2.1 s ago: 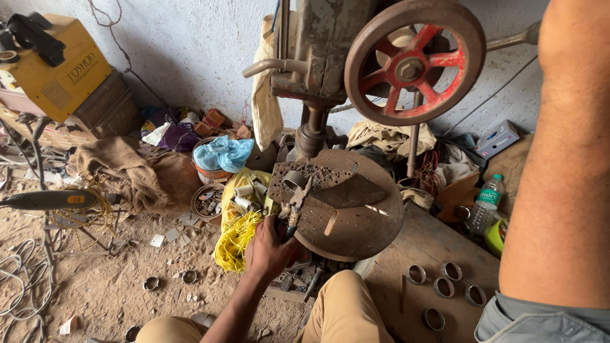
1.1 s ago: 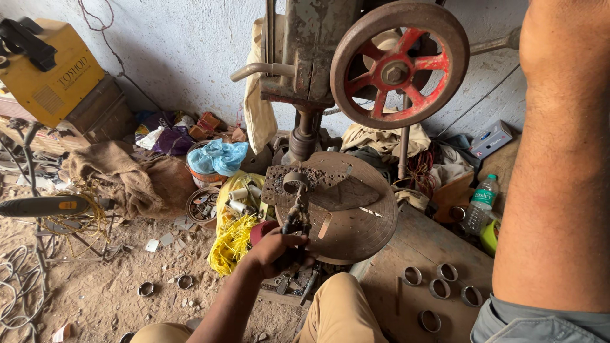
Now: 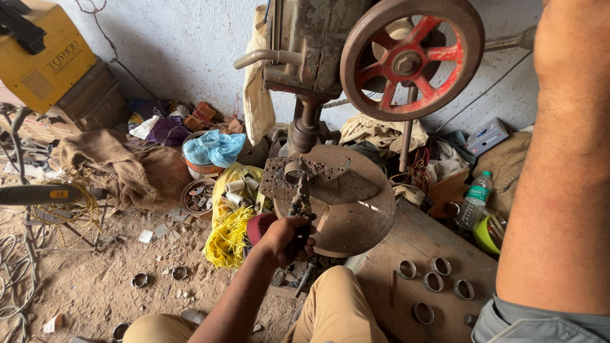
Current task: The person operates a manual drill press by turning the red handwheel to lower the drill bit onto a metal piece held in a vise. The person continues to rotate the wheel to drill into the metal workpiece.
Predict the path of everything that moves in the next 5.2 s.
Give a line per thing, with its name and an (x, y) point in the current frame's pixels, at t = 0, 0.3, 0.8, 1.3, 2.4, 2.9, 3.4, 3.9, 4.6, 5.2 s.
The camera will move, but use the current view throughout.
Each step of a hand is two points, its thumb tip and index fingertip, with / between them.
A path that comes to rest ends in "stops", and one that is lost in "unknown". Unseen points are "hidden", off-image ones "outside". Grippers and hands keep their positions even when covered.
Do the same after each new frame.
drill press steel feed lever: (505, 42) (498, 45) (505, 43) (504, 44) (507, 45) (505, 46) (503, 48) (506, 47) (502, 51) (497, 51)
left hand: (303, 218)/(311, 228) (301, 220)/(308, 230) (302, 228)/(318, 225) (299, 228)/(303, 220) (304, 228)/(310, 215) (305, 219)/(318, 222) (306, 220)/(317, 228) (305, 222)/(314, 229) (305, 221)/(313, 228) (310, 221)/(318, 229)
right hand: outside/(530, 15) outside/(527, 17) outside/(523, 19) outside/(521, 21) outside/(520, 22) outside/(518, 21) (532, 2)/(516, 23) (529, 5)/(513, 24) (535, 6)/(518, 25) (528, 4)/(511, 21)

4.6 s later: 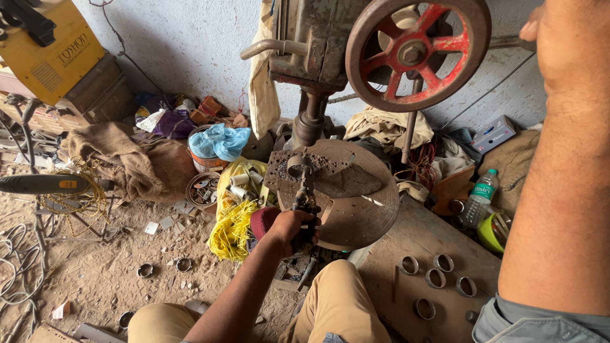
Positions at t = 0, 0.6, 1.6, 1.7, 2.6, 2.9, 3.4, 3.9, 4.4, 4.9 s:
drill press steel feed lever: (507, 42) (501, 41) (502, 46) (502, 45) (507, 43) (502, 47) (505, 45) (505, 44) (501, 49) (492, 73)
right hand: outside/(523, 16) outside/(516, 11) outside/(524, 12) outside/(524, 17) outside/(525, 33) (548, 1)/(529, 35) (553, 0)/(533, 37) outside/(532, 36) (558, 1)/(534, 41) (556, 32)/(526, 79)

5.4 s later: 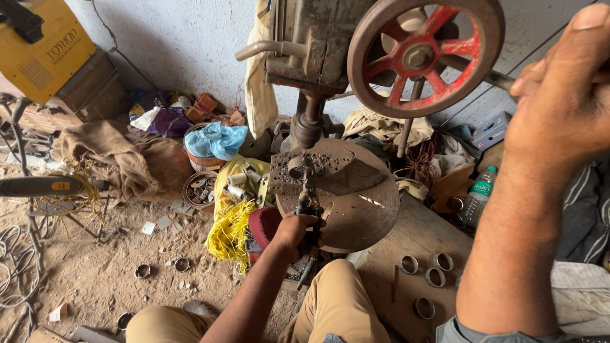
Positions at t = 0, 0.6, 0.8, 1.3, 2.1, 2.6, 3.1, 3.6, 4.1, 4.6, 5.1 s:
drill press steel feed lever: (500, 80) (483, 100) (461, 119) (415, 135) (510, 43) (506, 49) (441, 130) (440, 133) (445, 133) (450, 116) (447, 126)
right hand: (582, 40)/(535, 73) (563, 54)/(538, 91) (501, 119)/(483, 145) (553, 23)/(531, 59) (563, 13)/(537, 41) (563, 17)/(531, 46) (455, 172)/(444, 177) (455, 176)/(447, 182) (468, 151)/(455, 159) (441, 115)/(452, 120) (430, 156)/(432, 159)

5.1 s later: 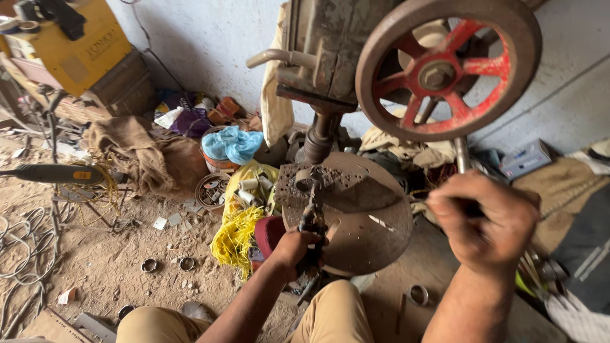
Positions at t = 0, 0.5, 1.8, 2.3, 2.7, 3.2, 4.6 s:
right hand: (439, 188)/(443, 191) (487, 201)/(471, 202) (483, 223)/(479, 215) (482, 219)/(471, 214) (480, 218)/(470, 213) (476, 215)/(464, 216) (477, 222)/(458, 220)

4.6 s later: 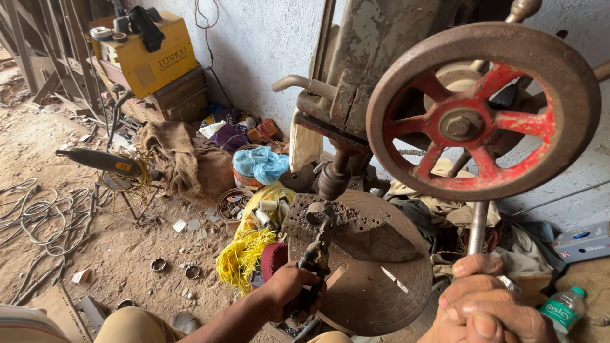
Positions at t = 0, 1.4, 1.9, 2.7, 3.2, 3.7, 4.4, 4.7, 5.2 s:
drill press steel feed lever: (478, 226) (590, 176) (478, 238) (570, 196) (482, 234) (493, 231) (568, 200) (574, 198) (573, 195)
right hand: (499, 316)/(475, 306) outside (472, 332)/(464, 317) outside outside/(461, 328) (530, 321)/(522, 298) outside outside outside

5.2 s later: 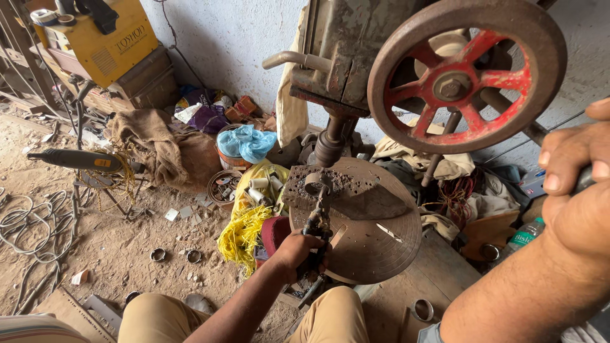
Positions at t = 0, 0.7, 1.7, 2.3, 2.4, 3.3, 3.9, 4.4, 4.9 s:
drill press steel feed lever: (535, 132) (533, 133) (469, 172) (507, 151) (478, 170) (565, 122) (457, 181) (465, 181) (462, 179)
right hand: (590, 144)/(579, 152) (589, 153)/(571, 162) (501, 223)/(494, 218) (545, 202)/(526, 194) (444, 240)/(450, 220) outside (498, 216)/(478, 209) (487, 259)/(481, 248) (486, 253)/(478, 245)

